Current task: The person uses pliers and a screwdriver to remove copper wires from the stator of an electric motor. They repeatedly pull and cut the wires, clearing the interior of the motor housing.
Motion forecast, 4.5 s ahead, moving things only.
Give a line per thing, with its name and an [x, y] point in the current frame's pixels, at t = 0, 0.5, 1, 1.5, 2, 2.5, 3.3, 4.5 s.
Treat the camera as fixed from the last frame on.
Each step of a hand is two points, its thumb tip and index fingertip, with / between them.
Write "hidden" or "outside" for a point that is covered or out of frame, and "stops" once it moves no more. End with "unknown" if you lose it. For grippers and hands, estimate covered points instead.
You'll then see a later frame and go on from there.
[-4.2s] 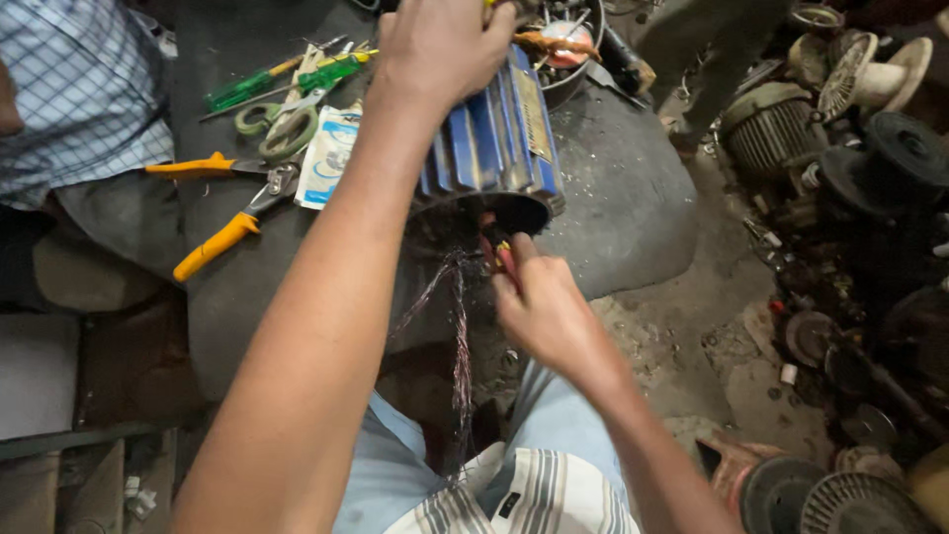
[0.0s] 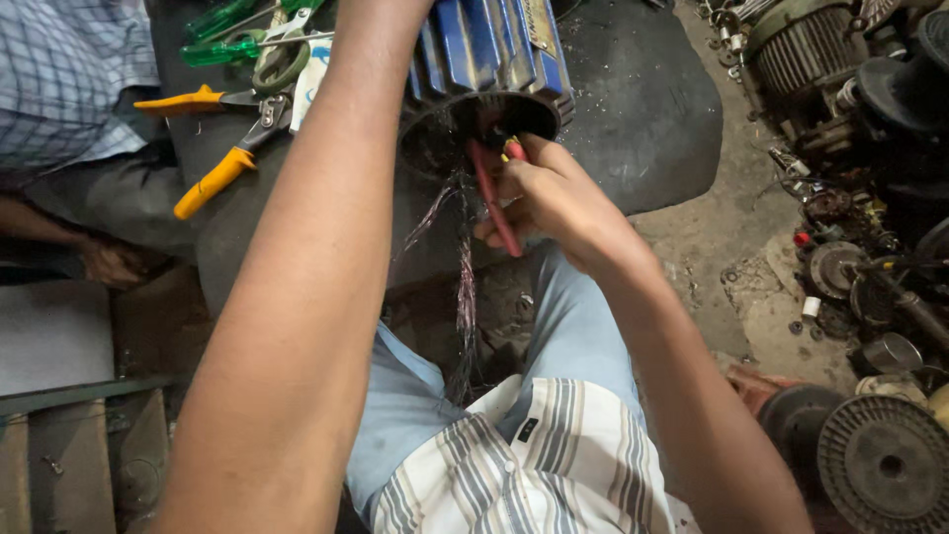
red-handled pliers: [494, 160] [493, 158] [517, 321] [561, 351] [531, 322] [565, 308] [483, 191] [486, 179]
small yellow screwdriver: hidden hidden hidden [415, 208] [426, 238] [294, 235] [217, 398] outside
blue finned motor housing: hidden hidden [478, 77] [449, 75] [449, 75] [449, 75] [449, 75] [476, 61]
right hand: [506, 186]/[491, 157] [505, 169]/[494, 158] [549, 383]/[526, 325] [585, 375]/[573, 356] [563, 320]/[550, 300] [573, 318]/[560, 281] [514, 190]/[481, 185] [498, 207]/[480, 188]

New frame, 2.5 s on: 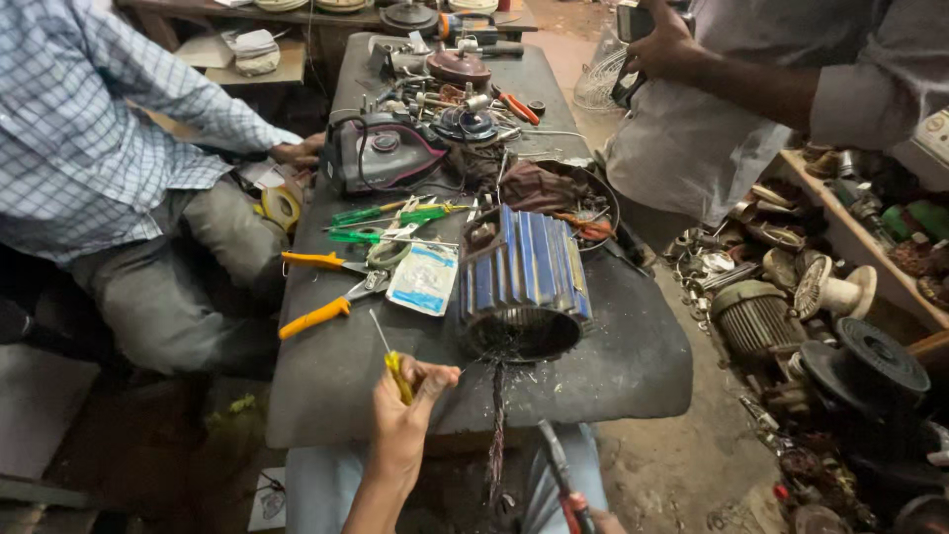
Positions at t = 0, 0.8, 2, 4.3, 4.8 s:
red-handled pliers: [568, 492] [537, 364] [538, 356] [530, 346] [607, 405]
small yellow screwdriver: [393, 363] [311, 480] [561, 196] hidden [531, 240]
blue finned motor housing: [522, 279] [522, 279] [547, 281] hidden [528, 268]
left hand: [441, 369]/[415, 375] [363, 471]/[340, 489] [575, 230]/[547, 215] unknown
right hand: [575, 505]/[566, 464] [560, 368]/[535, 359] [545, 378]/[531, 361] [543, 387]/[547, 381] [634, 442]/[641, 428]

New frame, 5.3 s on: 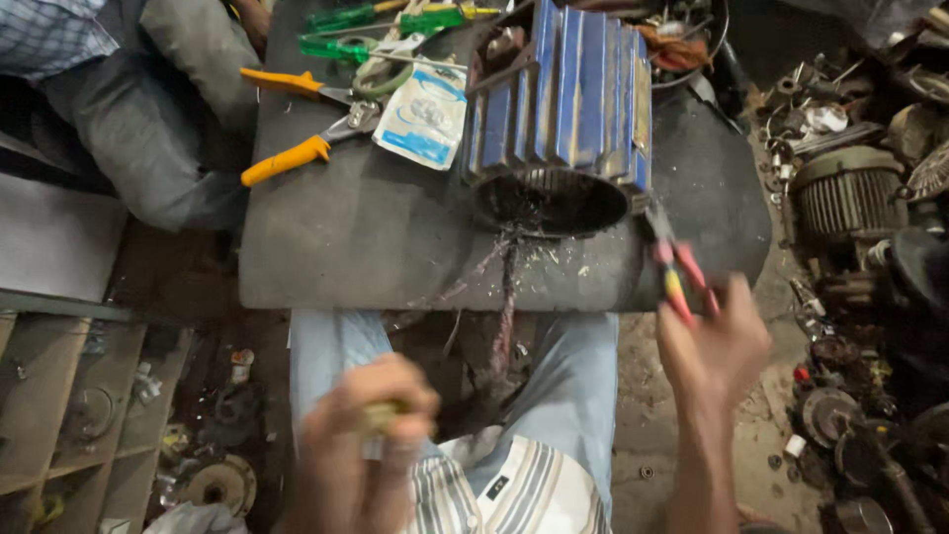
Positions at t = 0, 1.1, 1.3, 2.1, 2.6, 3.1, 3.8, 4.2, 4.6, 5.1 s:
red-handled pliers: [675, 260] [656, 224] [656, 224] [656, 224] [656, 224] [656, 224] [656, 224] [656, 224] [656, 224] [656, 249]
small yellow screwdriver: [380, 415] [563, 250] [564, 252] [548, 232] [543, 222] [561, 238] [543, 198] [541, 208] [535, 210] [529, 213]
bundle of copper wires: [506, 309] [531, 238] [527, 231] [534, 256] [531, 247] [533, 248] [523, 224] [523, 240] [521, 239] hidden
left hand: [414, 410]/[426, 399] [535, 239]/[518, 204] [526, 242]/[513, 208] [521, 246]/[519, 207] [521, 245]/[520, 206] [520, 250]/[519, 206] [513, 252]/[516, 202] [513, 252]/[513, 206] [517, 281]/[535, 279] [539, 214]/[510, 219]
right hand: [671, 293]/[694, 283] [556, 246]/[562, 237] [557, 243]/[562, 234] [554, 237]/[545, 230] [555, 224]/[541, 225] [558, 217]/[555, 211] [558, 201]/[547, 217] [554, 217]/[549, 207] [530, 324]/[542, 302] [647, 282]/[673, 273]

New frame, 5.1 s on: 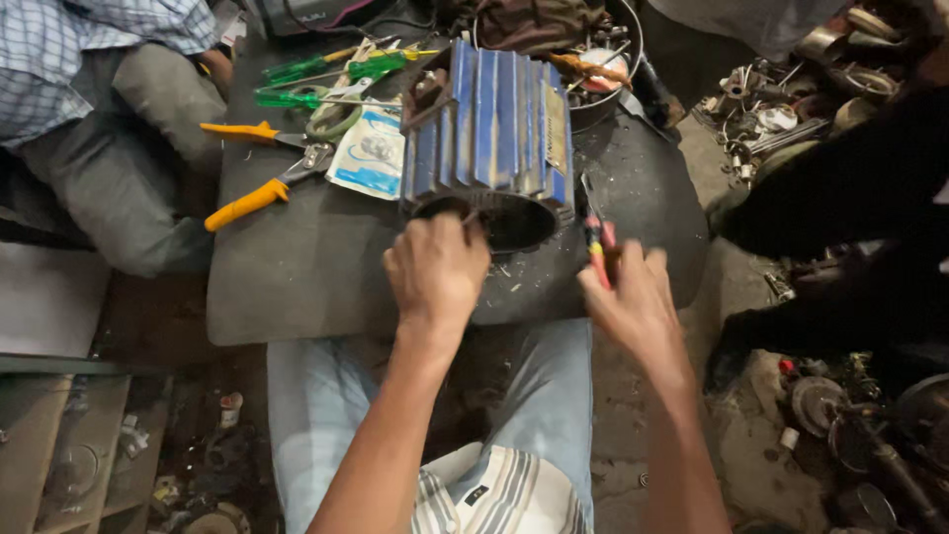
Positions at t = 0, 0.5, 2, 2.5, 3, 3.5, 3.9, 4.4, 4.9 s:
red-handled pliers: [596, 237] [580, 305] [519, 255] [495, 254] [494, 253] [499, 239] [496, 256] [508, 247] [533, 328]
small yellow screwdriver: [470, 220] [458, 211] [461, 220] [458, 222] [454, 222] [456, 219] [453, 222] [449, 224] [418, 304]
left hand: [478, 219]/[455, 227] [471, 202]/[461, 223] [465, 214]/[461, 212] [461, 216]/[463, 220] [461, 217]/[464, 223] [462, 216]/[465, 218] [462, 212]/[462, 216] [469, 225]/[469, 227] [451, 299]/[447, 282]
right hand: [594, 270]/[619, 258] [597, 368]/[572, 324] [556, 271]/[520, 259] [521, 278]/[497, 255] [531, 253]/[505, 243] [504, 260]/[503, 261] [499, 277]/[502, 264] [528, 253]/[505, 248] [553, 346]/[532, 329]

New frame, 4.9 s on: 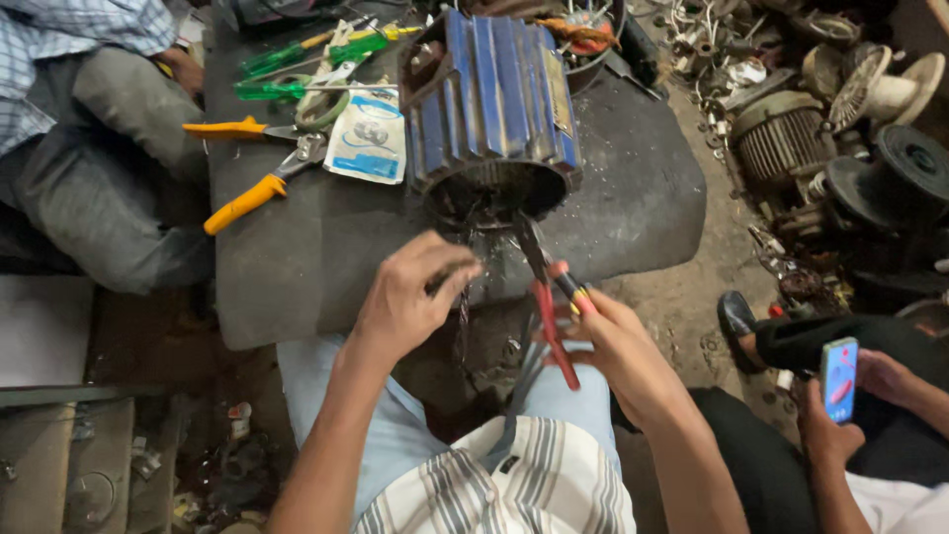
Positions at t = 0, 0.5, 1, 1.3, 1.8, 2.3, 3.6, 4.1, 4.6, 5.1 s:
red-handled pliers: [553, 292] [567, 311] [506, 199] [501, 194] [525, 208] [472, 352] [631, 261] [599, 179] stops
small yellow screwdriver: [440, 277] [372, 319] [268, 396] [203, 444] [229, 452] [300, 414] [426, 284] [462, 264] [498, 245] [533, 226]
bundle of copper wires: [464, 309] [464, 309] [464, 309] [464, 309] [464, 309] [464, 309] [464, 309] [464, 309] [464, 309] [469, 226]
left hand: [472, 270]/[467, 254] [404, 308]/[402, 288] [300, 328]/[296, 307] [231, 407]/[219, 391] [251, 416]/[243, 400] [344, 331]/[348, 302] [432, 272]/[432, 280] [399, 293]/[408, 282] [491, 333]/[476, 279] [466, 231]/[451, 220]
right hand: [573, 308]/[549, 296] [590, 333]/[563, 316] [541, 212]/[516, 202] [535, 212]/[490, 186] [542, 252]/[528, 224] [504, 411]/[504, 390] [637, 298]/[626, 288] [567, 262]/[579, 236] [479, 386]/[484, 351] [526, 221]/[532, 206]

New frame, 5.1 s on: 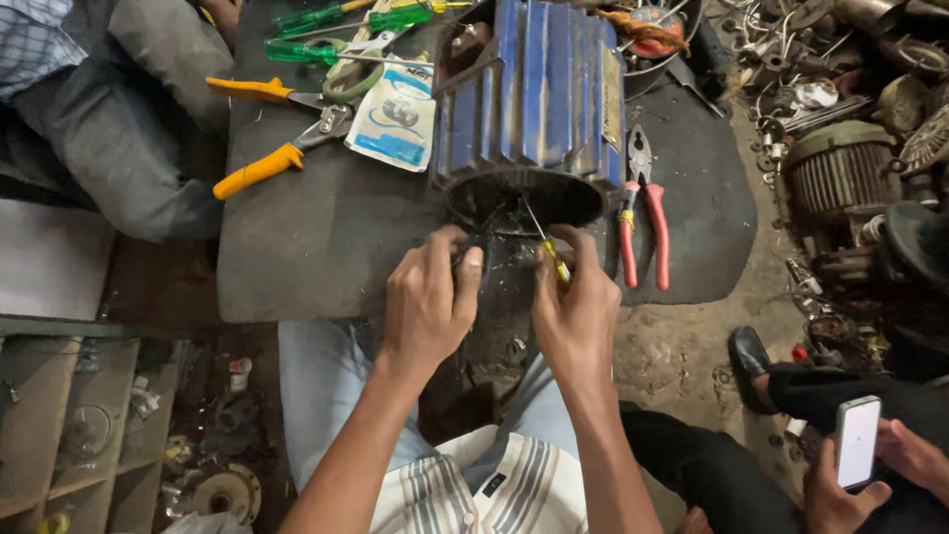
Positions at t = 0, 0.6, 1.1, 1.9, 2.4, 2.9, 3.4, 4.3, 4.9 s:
small yellow screwdriver: [553, 255] [546, 243] [530, 246] [515, 227] [513, 198] [570, 275] [553, 266] [551, 251] [549, 254]
bundle of copper wires: [480, 249] [482, 246] [482, 249] [483, 241] [482, 234] [480, 254] [494, 257] [495, 227] [491, 227]
left hand: [477, 251]/[462, 235] [490, 251]/[471, 236] [489, 255]/[469, 241] [482, 252]/[469, 234] [472, 256]/[467, 233] [495, 264]/[474, 226] [508, 265]/[486, 217] [497, 255]/[510, 221] [495, 258]/[498, 218]
right hand: [546, 250]/[555, 231] [537, 231]/[535, 227] [528, 240]/[520, 241] [531, 223]/[508, 225] [528, 188]/[509, 199] [557, 264]/[562, 248] [542, 257]/[546, 235] [537, 239]/[540, 221] [533, 233]/[535, 219]

